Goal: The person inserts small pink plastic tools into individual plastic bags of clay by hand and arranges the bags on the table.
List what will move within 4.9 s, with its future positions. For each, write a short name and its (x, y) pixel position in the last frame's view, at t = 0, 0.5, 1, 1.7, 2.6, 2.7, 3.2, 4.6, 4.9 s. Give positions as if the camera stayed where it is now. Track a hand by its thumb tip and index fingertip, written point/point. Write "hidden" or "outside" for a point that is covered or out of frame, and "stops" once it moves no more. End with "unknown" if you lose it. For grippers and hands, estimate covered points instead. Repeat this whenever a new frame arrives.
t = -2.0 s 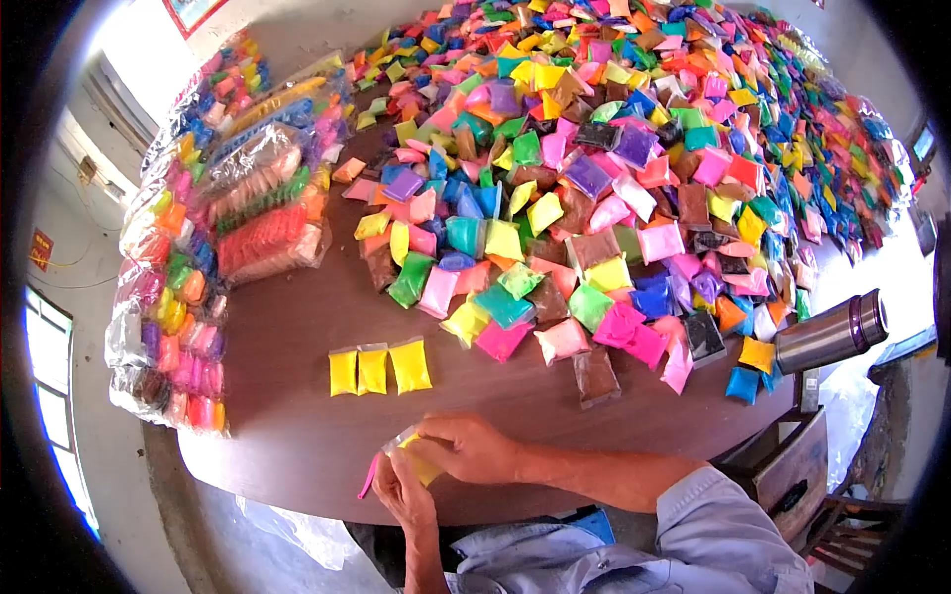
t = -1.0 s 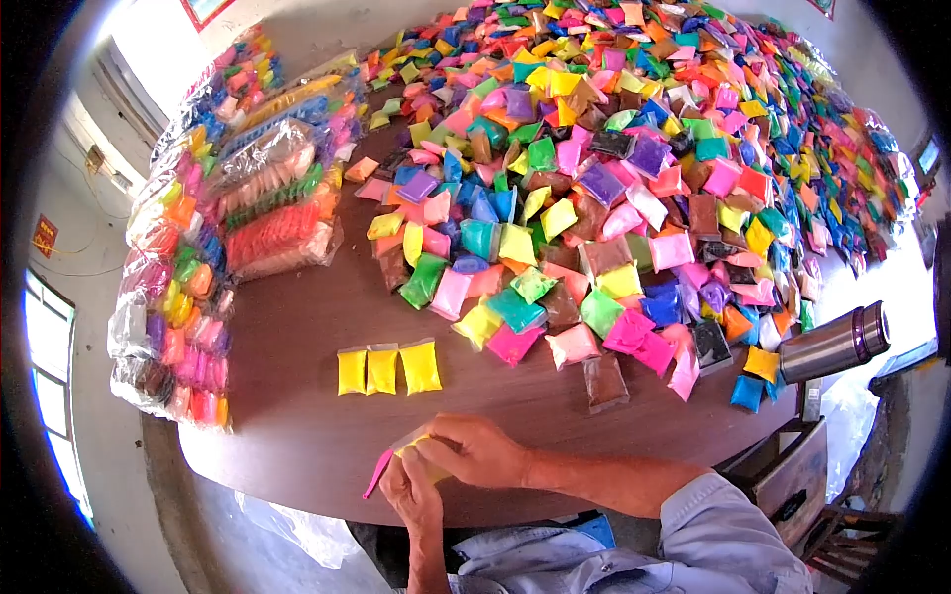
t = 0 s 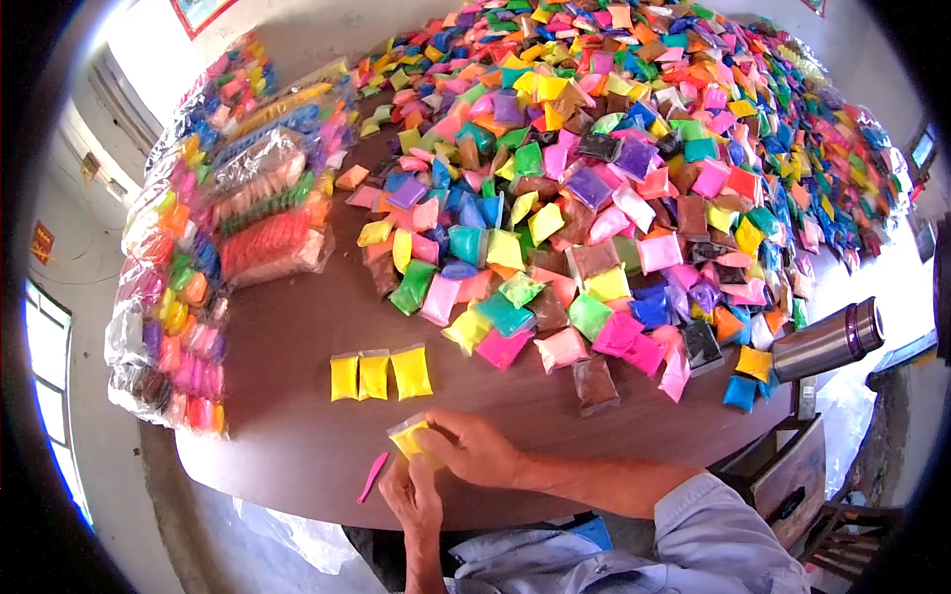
yellow clay bag: (418, 444) (414, 441) (411, 440) (414, 455) (421, 472) (421, 472) (420, 466) (415, 448) (416, 445)
left hand: (414, 455)/(426, 459) (403, 458)/(417, 465) (400, 453)/(408, 461) (393, 455)/(405, 454) (395, 458)/(408, 460) (395, 459)/(408, 469) (405, 454)/(416, 457) stops
right hand: (420, 437)/(419, 432) (418, 439)/(421, 431) (418, 441)/(420, 428) (415, 446)/(413, 440) (417, 450)/(414, 451) (418, 451)/(416, 453) (420, 446)/(415, 444) (419, 439)/(416, 430) (421, 437)/(413, 428)

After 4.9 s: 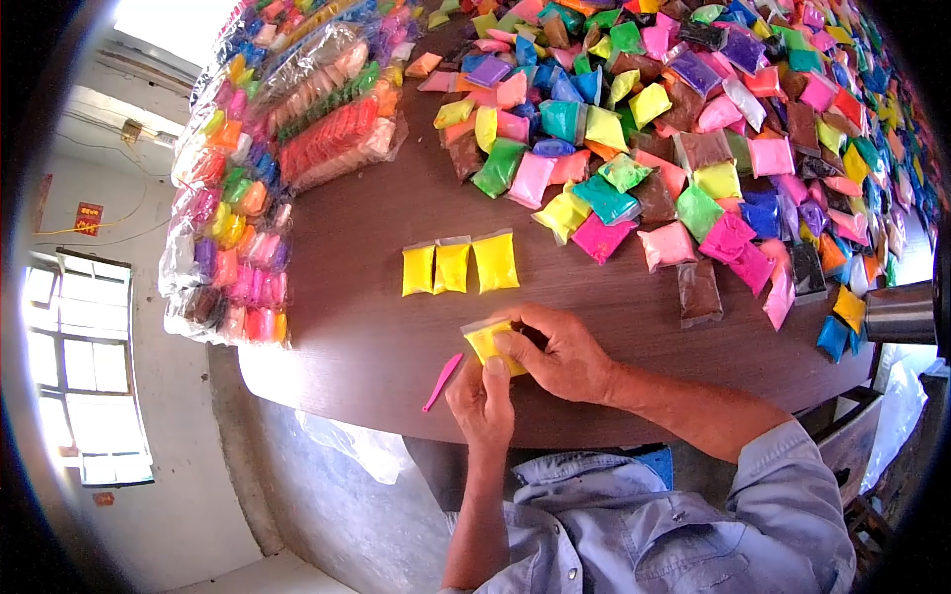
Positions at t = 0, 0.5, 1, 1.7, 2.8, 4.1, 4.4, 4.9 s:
yellow clay bag: (495, 347) (494, 340) (492, 345) (494, 355) (501, 371) (499, 372) (496, 370) (494, 363)
right hand: (502, 338)/(494, 326) (501, 341)/(495, 325) (500, 344)/(491, 328) (499, 348)/(494, 334) stops

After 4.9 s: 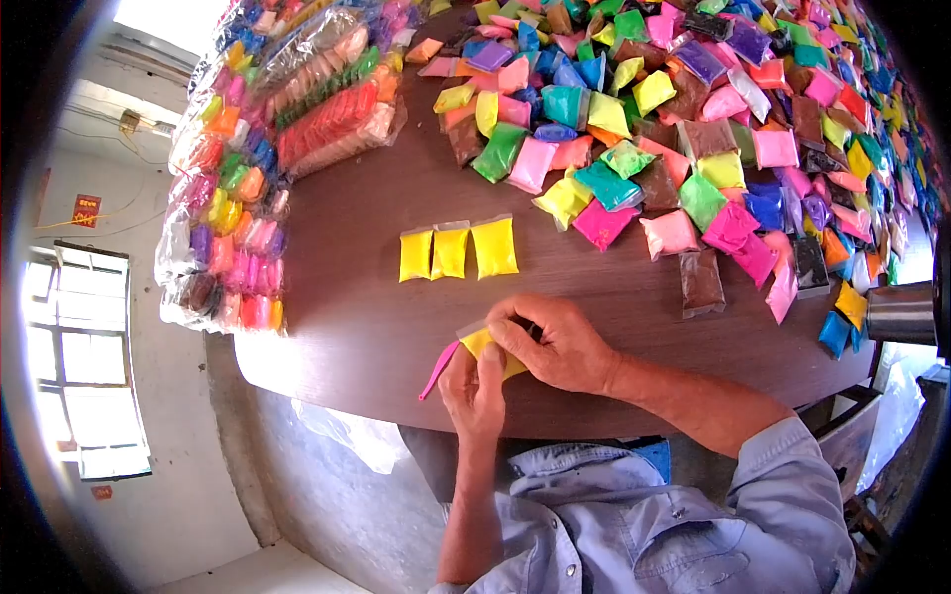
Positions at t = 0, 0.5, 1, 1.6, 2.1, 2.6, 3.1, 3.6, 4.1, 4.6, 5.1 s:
yellow clay bag: (492, 350) (491, 343) (490, 335) (490, 328) (488, 329) (489, 332) (489, 340) (491, 348) (493, 354) stops
left hand: (489, 346)/(494, 347) (494, 345)/(496, 343) (493, 347)/(494, 346) (487, 345)/(491, 358) (484, 344)/(489, 366) (483, 340)/(488, 367) (477, 343)/(487, 355) (472, 343)/(485, 357) (468, 343)/(483, 363) (464, 344)/(479, 356) (465, 344)/(481, 353)

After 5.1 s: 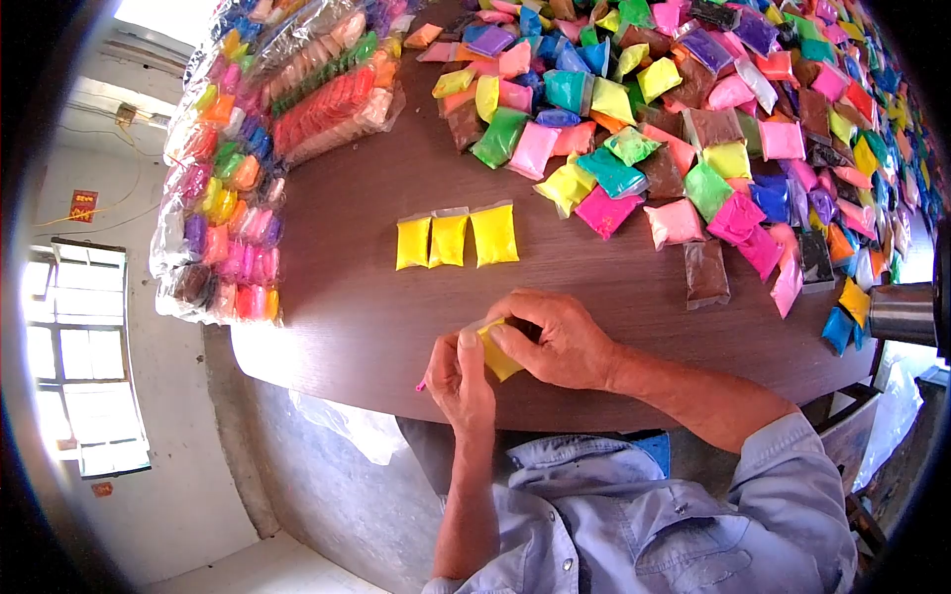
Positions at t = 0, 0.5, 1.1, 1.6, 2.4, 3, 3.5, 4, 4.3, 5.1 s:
yellow clay bag: (498, 349) (498, 350) (494, 348) (494, 342) (494, 330) (492, 322) (492, 318) (491, 319) (489, 324) (491, 329)
left hand: (464, 334)/(480, 343) (466, 332)/(482, 341) (472, 334)/(480, 357) (475, 332)/(484, 355) (484, 334)/(495, 345) (486, 334)/(491, 353) (487, 333)/(491, 355) (488, 334)/(490, 351) (485, 332)/(489, 352) (480, 334)/(486, 352)
right hand: (497, 335)/(496, 323) (498, 330)/(498, 324) (497, 328)/(497, 322) (499, 322)/(496, 316) (497, 318)/(498, 310) (497, 315)/(499, 303) (499, 313)/(502, 300) (499, 316)/(503, 301) (498, 319)/(499, 305) (499, 323)/(498, 311)

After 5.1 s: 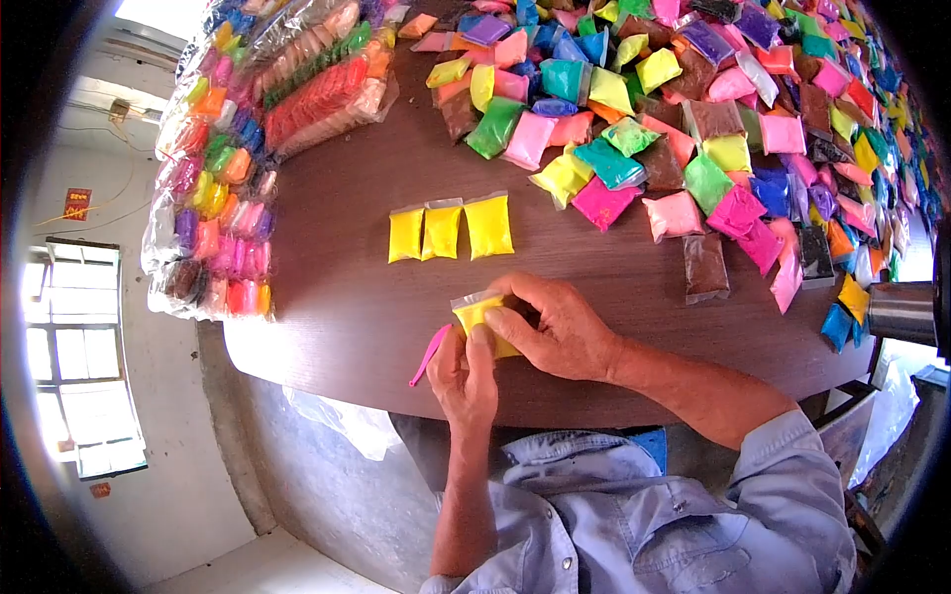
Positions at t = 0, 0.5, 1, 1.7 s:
yellow clay bag: (486, 324) (483, 333) (378, 324) (377, 322)
left hand: (474, 329)/(480, 347) (468, 329)/(479, 332) (368, 319)/(363, 316) (407, 346)/(377, 313)

